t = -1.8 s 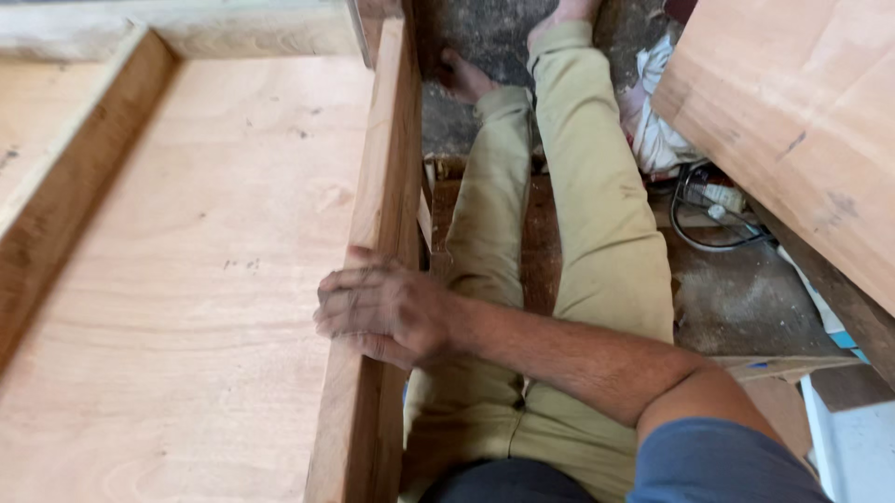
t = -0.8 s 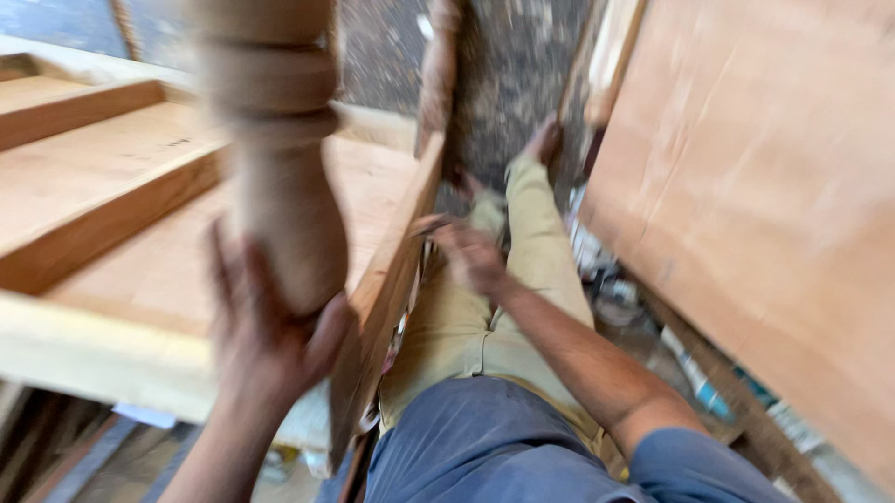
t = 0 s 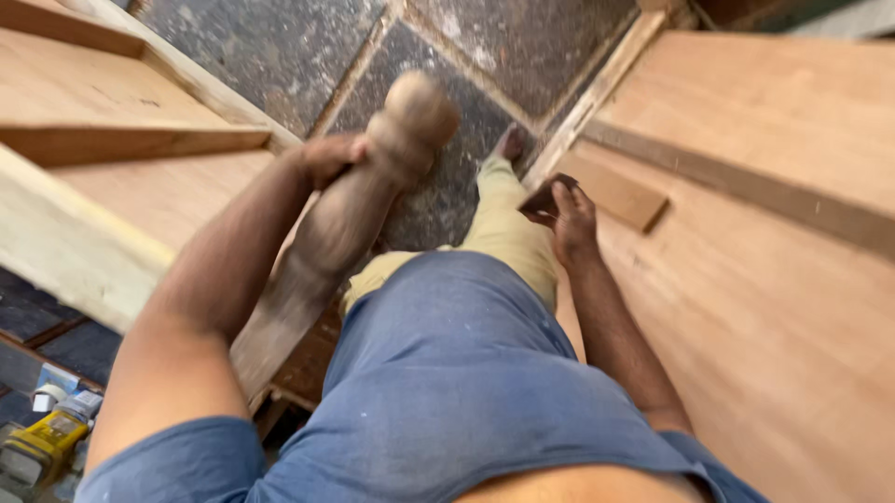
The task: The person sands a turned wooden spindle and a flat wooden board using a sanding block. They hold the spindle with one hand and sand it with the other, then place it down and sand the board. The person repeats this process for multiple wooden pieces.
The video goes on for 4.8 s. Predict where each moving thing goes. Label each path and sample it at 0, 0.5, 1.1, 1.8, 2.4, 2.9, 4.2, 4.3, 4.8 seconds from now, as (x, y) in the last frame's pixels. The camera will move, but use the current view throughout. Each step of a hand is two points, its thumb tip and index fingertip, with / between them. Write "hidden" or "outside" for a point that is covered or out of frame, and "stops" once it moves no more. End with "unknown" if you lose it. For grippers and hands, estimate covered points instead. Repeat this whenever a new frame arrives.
dark brown sandpaper piece: (545, 197) (573, 87) (418, 37) outside outside outside (467, 87) (453, 85) (467, 93)
left hand: (373, 134)/(410, 157) (357, 121)/(363, 170) (429, 192)/(368, 174) (394, 162)/(390, 178) (458, 158)/(467, 184) (495, 154)/(497, 176) (450, 142)/(481, 179) (441, 131)/(471, 183) (408, 159)/(416, 228)
right hand: (558, 184)/(545, 180) (567, 60)/(557, 69) (411, 32)/(403, 43) outside outside outside (404, 139)/(450, 145) (379, 139)/(444, 151) (437, 148)/(453, 148)

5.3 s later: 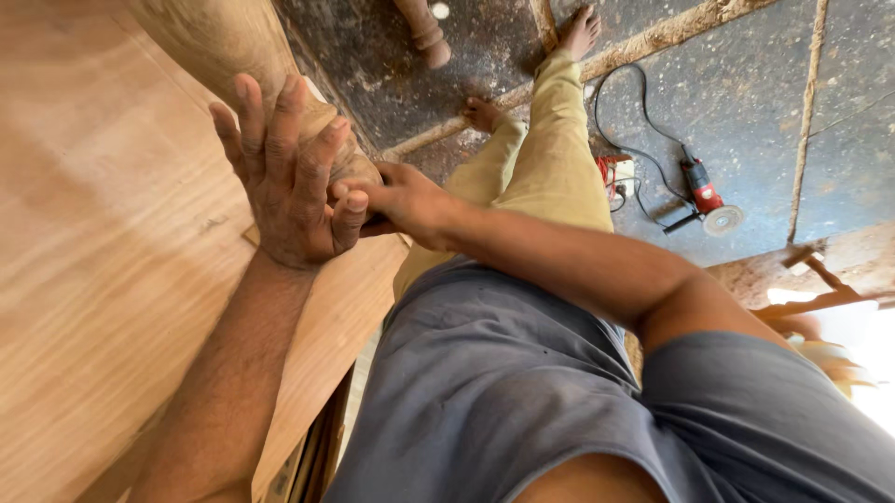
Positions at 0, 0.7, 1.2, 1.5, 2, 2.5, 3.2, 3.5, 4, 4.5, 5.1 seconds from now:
dark brown sandpaper piece: (369, 221) (679, 63) outside outside outside (269, 154) (351, 111) (369, 104) (364, 165) (356, 172) (345, 180)
left hand: (353, 192)/(340, 115) (296, 139)/(335, 118) (225, 193)/(255, 160) (231, 206)/(269, 169) (291, 195)/(332, 130) (331, 164)/(330, 116) (333, 153)/(283, 121) (364, 153)/(320, 137) (371, 191)/(315, 178) (371, 195)/(307, 163) (376, 203)/(315, 170)
right hand: (345, 181)/(341, 184) (700, 51)/(711, 27) outside outside outside (271, 162)/(263, 161) (309, 161)/(322, 119) (274, 209)/(244, 198) (272, 181)/(238, 191) (287, 209)/(273, 201) (276, 188)/(252, 188)

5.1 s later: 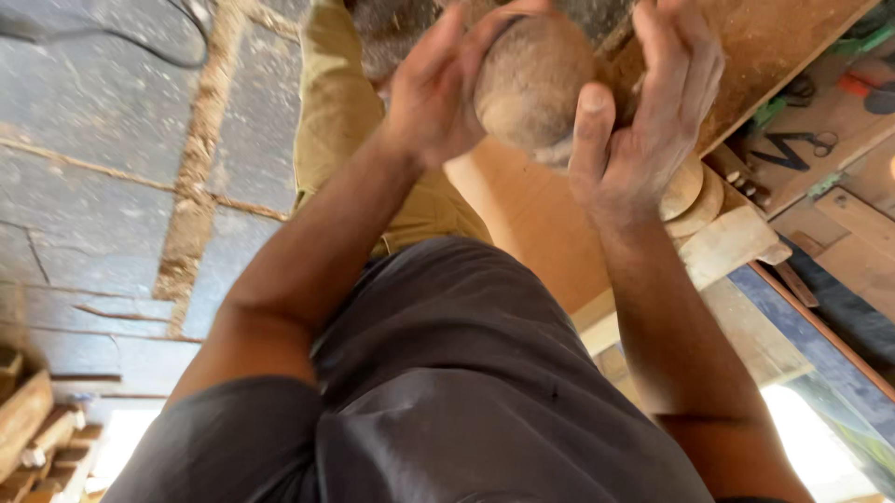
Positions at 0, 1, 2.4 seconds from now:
left hand: (445, 11)/(542, 20) (505, 72)/(490, 53) (427, 381)/(457, 364)
right hand: (600, 95)/(638, 6) (525, 119)/(567, 68) (284, 368)/(288, 362)

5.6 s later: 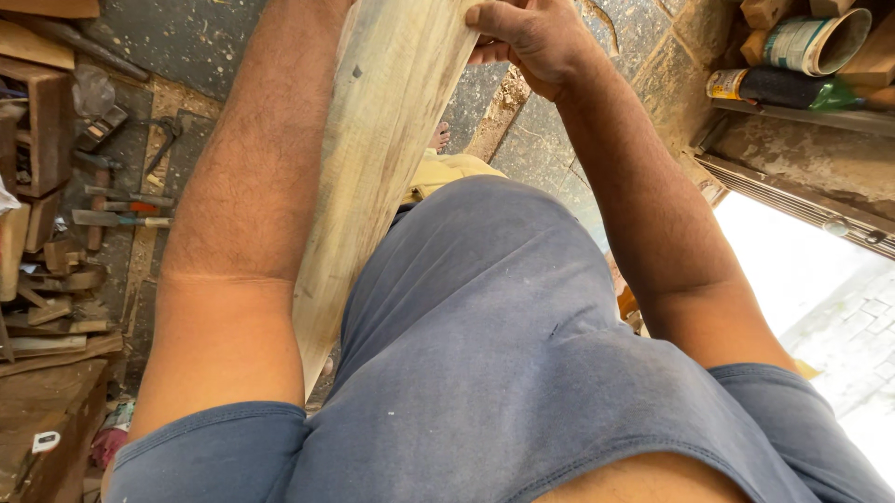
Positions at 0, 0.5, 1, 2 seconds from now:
right hand: (469, 14)/outside (473, 29)/(460, 18) (541, 56)/(548, 14) (576, 58)/(561, 45)

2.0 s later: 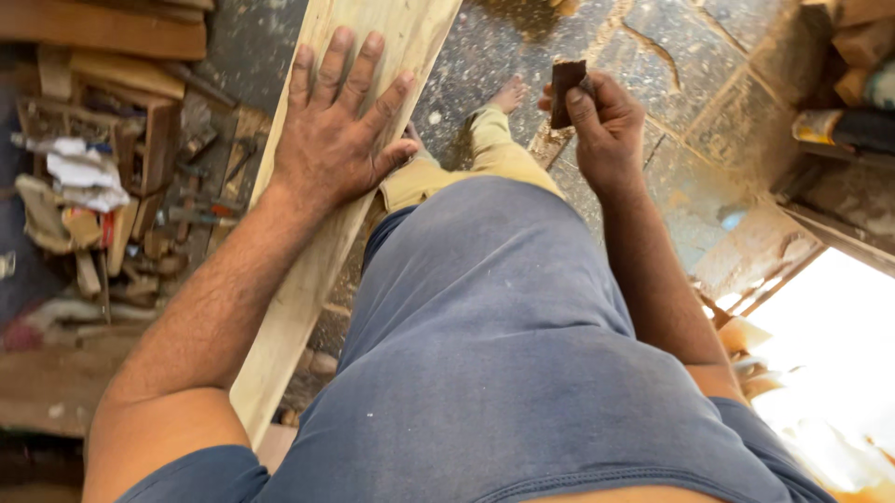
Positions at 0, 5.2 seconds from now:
dark brown sandpaper piece: (566, 92) outside
left hand: (419, 150)/(408, 76) (288, 66)/(252, 55)
right hand: (574, 92)/(561, 80) outside

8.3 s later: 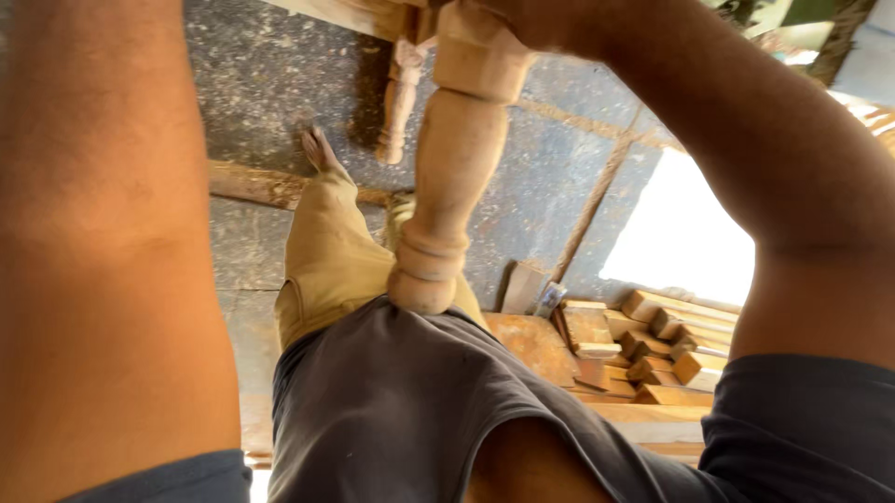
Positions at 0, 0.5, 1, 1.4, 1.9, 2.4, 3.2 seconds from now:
dark brown sandpaper piece: hidden (437, 15) outside outside (427, 63) outside outside

